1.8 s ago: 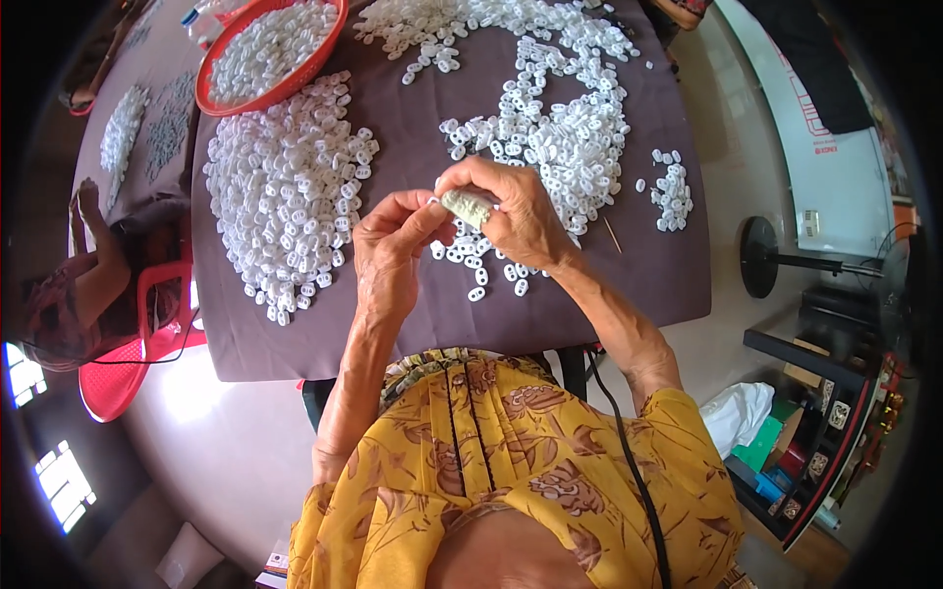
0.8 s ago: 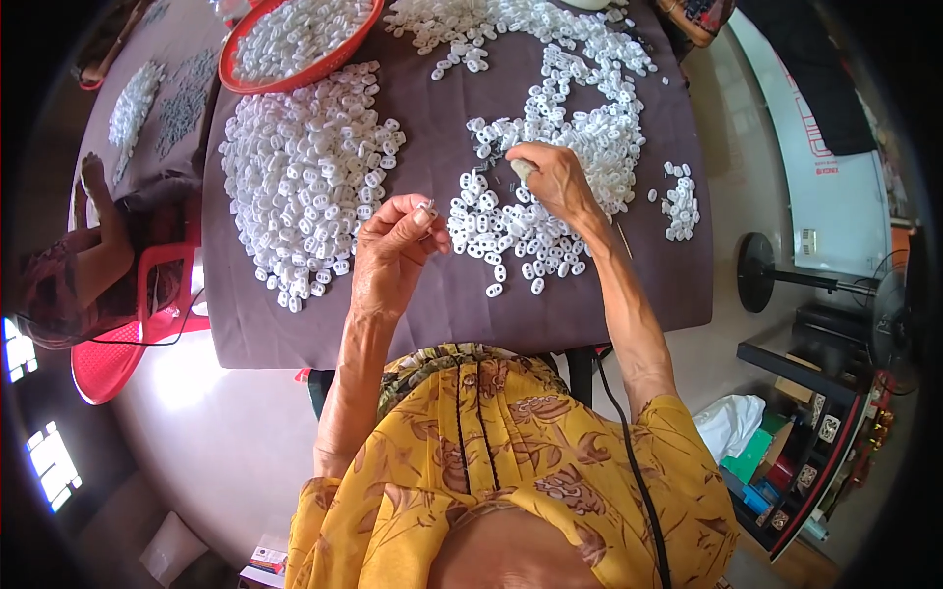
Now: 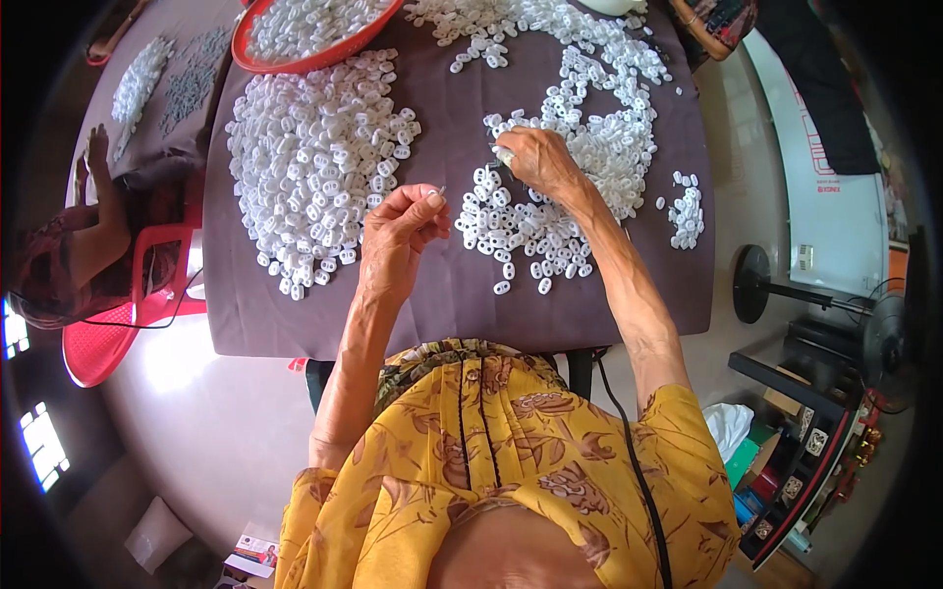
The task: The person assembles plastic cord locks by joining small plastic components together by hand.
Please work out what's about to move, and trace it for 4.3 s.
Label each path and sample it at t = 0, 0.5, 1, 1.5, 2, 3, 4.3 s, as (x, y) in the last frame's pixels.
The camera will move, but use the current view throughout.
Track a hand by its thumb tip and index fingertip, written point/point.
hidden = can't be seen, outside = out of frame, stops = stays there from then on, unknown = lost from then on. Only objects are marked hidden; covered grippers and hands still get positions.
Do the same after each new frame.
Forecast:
small white plastic cord lock plunger: (435, 193) (404, 177) (467, 174) (493, 175) (502, 165) (508, 146) (514, 124)
white oval cord lock housing: hidden (510, 145) (527, 161) (537, 161) (523, 171) (528, 146) (541, 103)
tiny metal spring: (442, 188) (412, 172) (476, 171) (504, 173) (511, 163) (517, 144) (524, 117)
left hand: (434, 197)/(437, 199) (404, 179)/(410, 184) (467, 175)/(470, 181) (493, 177)/(496, 179) (497, 170)/(502, 170) (506, 152)/(509, 149) (522, 123)/(524, 127)
right hand: (519, 151)/(506, 145) (520, 145)/(509, 144) (540, 167)/(522, 148) (548, 172)/(534, 154) (538, 180)/(532, 167) (544, 164)/(532, 134) (564, 105)/(545, 87)

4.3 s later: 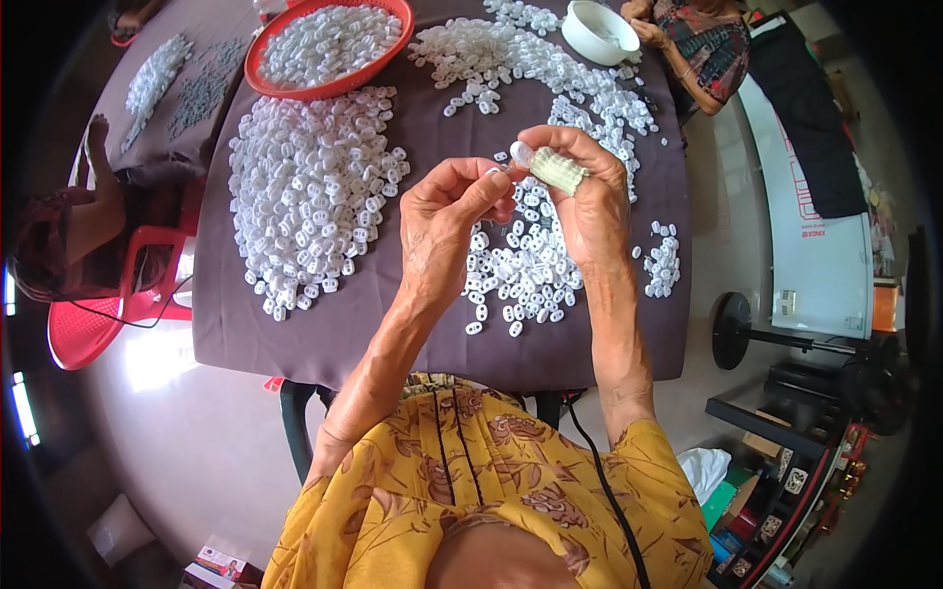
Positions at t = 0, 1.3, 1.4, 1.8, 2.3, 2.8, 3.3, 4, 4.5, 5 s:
white oval cord lock housing: (522, 153) (495, 160) (497, 159) (497, 164) (496, 171) (494, 175) (499, 183) (506, 193) (507, 195) (511, 206)
left hand: (501, 172)/(504, 175) (487, 174)/(489, 176) (488, 174)/(490, 175) (491, 177)/(495, 177) (492, 182)/(494, 176) (487, 180)/(494, 182) (471, 168)/(490, 182) (475, 177)/(494, 196) (482, 187)/(501, 199) (481, 199)/(505, 202)
right hand: (543, 156)/(527, 138) (514, 164)/(505, 145) (516, 167)/(506, 147) (517, 176)/(507, 154) (515, 179)/(507, 159) (509, 186)/(503, 166) (513, 204)/(501, 167) (513, 212)/(501, 172) (515, 217)/(503, 172) (513, 229)/(500, 180)

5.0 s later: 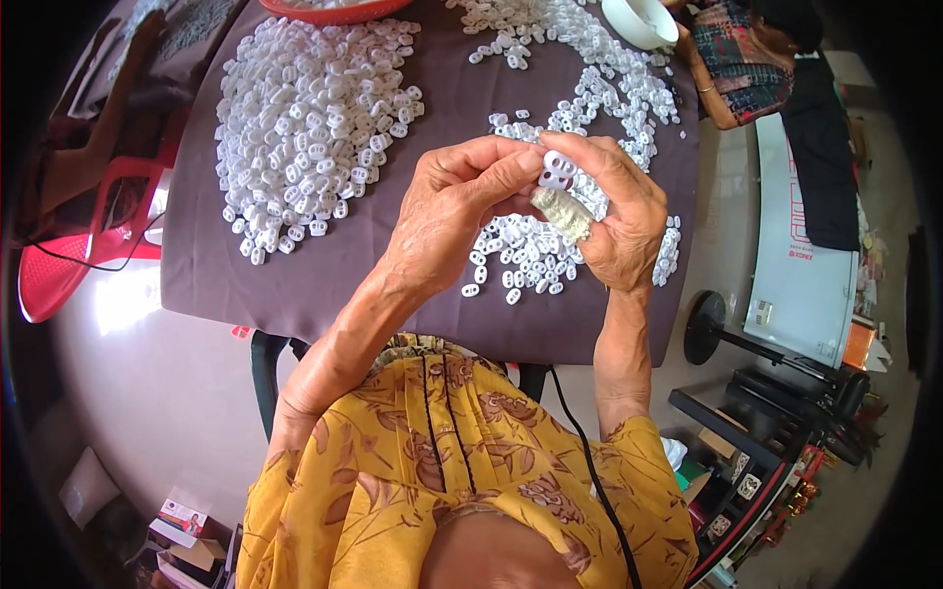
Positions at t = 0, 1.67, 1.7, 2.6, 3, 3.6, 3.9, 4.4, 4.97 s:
white oval cord lock housing: (556, 169) (525, 174) (523, 173) (521, 184) (524, 193) hidden hidden hidden hidden
left hand: (525, 154)/(547, 163) (516, 164)/(520, 175) (514, 164)/(518, 175) (503, 161)/(518, 181) (513, 176)/(520, 185) (509, 219)/(511, 231) (501, 236)/(504, 250) (359, 150)/(358, 145) (316, 143)/(308, 134)
right hand: (549, 194)/(553, 138) (543, 186)/(530, 154) (541, 186)/(529, 155) (532, 196)/(540, 189) (536, 200)/(539, 191) (527, 238)/(528, 230) (518, 255)/(521, 251) (534, 185)/(526, 181) (519, 183)/(518, 183)

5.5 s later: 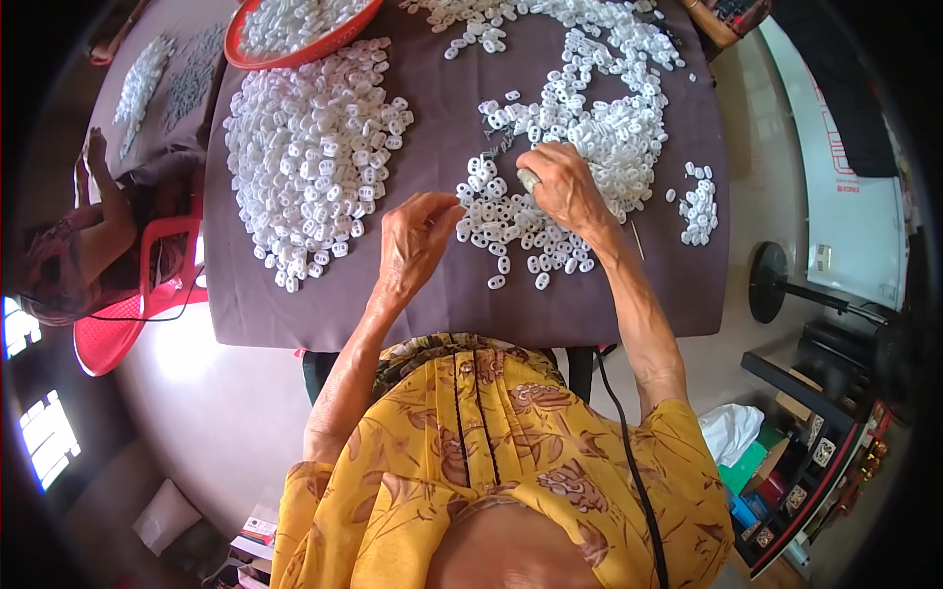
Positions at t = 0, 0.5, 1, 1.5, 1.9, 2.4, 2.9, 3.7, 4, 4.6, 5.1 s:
small white plastic cord lock plunger: hidden hidden hidden (519, 156) (507, 164) (472, 151) (474, 164) (502, 169) (499, 166) (514, 171) (526, 161)
left hand: (459, 213)/(454, 202) (517, 224)/(513, 194) (517, 211)/(512, 179) (510, 210)/(505, 190) (504, 172)/(505, 169) (464, 154)/(469, 157) (465, 165)/(468, 166) (491, 170)/(498, 172) (490, 170)/(494, 172) (513, 172)/(515, 170) (518, 166)/(522, 168)
right hand: (540, 175)/(528, 167) (533, 95)/(515, 86) (533, 109)/(528, 102) (529, 155)/(521, 151) (521, 165)/(513, 160) (526, 174)/(523, 167) (534, 176)/(529, 174) (535, 168)/(521, 163) (539, 170)/(526, 163) (537, 167)/(525, 152) (536, 165)/(530, 147)

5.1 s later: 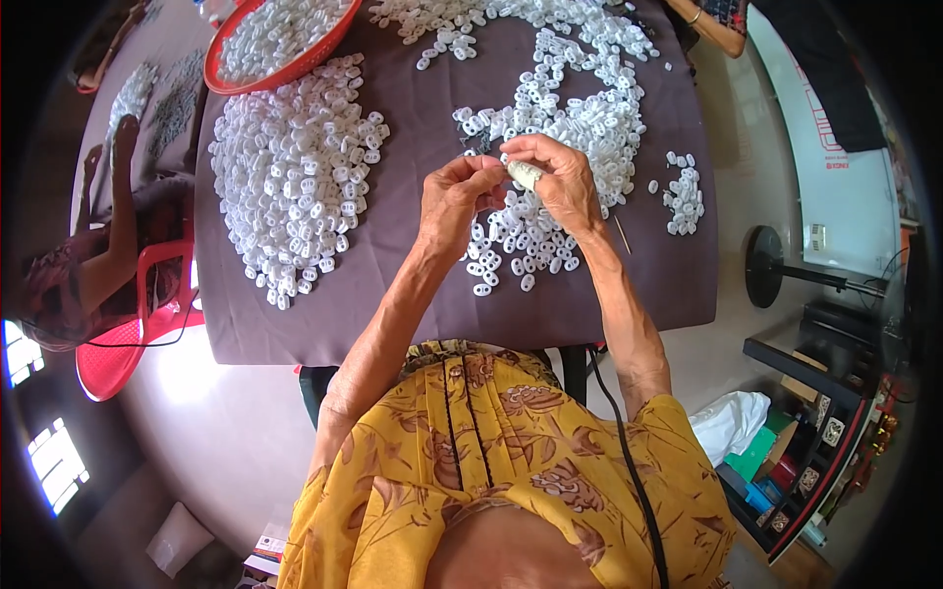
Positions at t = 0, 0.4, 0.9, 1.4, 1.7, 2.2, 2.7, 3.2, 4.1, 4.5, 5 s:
small white plastic cord lock plunger: (504, 162) (496, 161) (486, 159) (473, 152) (471, 151) (467, 159) (471, 166) (472, 166) (468, 157) (471, 161) (476, 169)
left hand: (497, 168)/(501, 170) (495, 165)/(499, 167) (472, 154)/(478, 150) (461, 155)/(467, 150) (461, 152)/(470, 150) (469, 162)/(476, 158) (481, 176)/(481, 158) (479, 176)/(480, 158) (475, 169)/(474, 154) (472, 167)/(476, 162) (478, 174)/(481, 169)
right hand: (514, 166)/(507, 149) (510, 169)/(507, 162) (512, 169)/(507, 159) (501, 177)/(490, 164) (522, 172)/(496, 155) (522, 149)/(506, 142) (507, 164)/(501, 158) (505, 165)/(498, 159) (501, 155)/(481, 140) (499, 159)/(485, 148) (507, 165)/(494, 156)

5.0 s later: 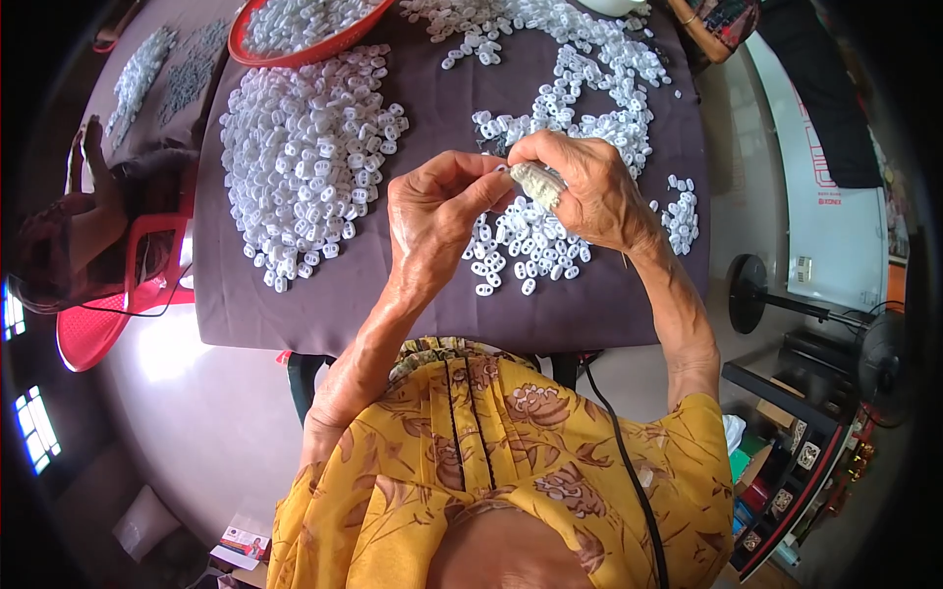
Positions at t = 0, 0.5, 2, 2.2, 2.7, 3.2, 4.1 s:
small white plastic cord lock plunger: (502, 169) (485, 149) (458, 133) (450, 135) (448, 132) (468, 144) (487, 109)
white oval cord lock housing: hidden hidden hidden hidden (536, 153) (517, 132) (526, 91)
tiny metal spring: (502, 150) (498, 149) (467, 129) (461, 129) (457, 127) (480, 140) (499, 102)
left hand: (504, 174)/(506, 170) (489, 153)/(491, 153) (458, 139)/(463, 135) (449, 136)/(457, 135) (450, 137)/(457, 134) (472, 144)/(478, 144) (491, 113)/(498, 109)
right hand: (531, 169)/(522, 159) (523, 154)/(510, 137) (538, 190)/(541, 193) (539, 189)/(536, 190) (543, 154)/(537, 148) (537, 139)/(528, 122) (540, 97)/(528, 82)

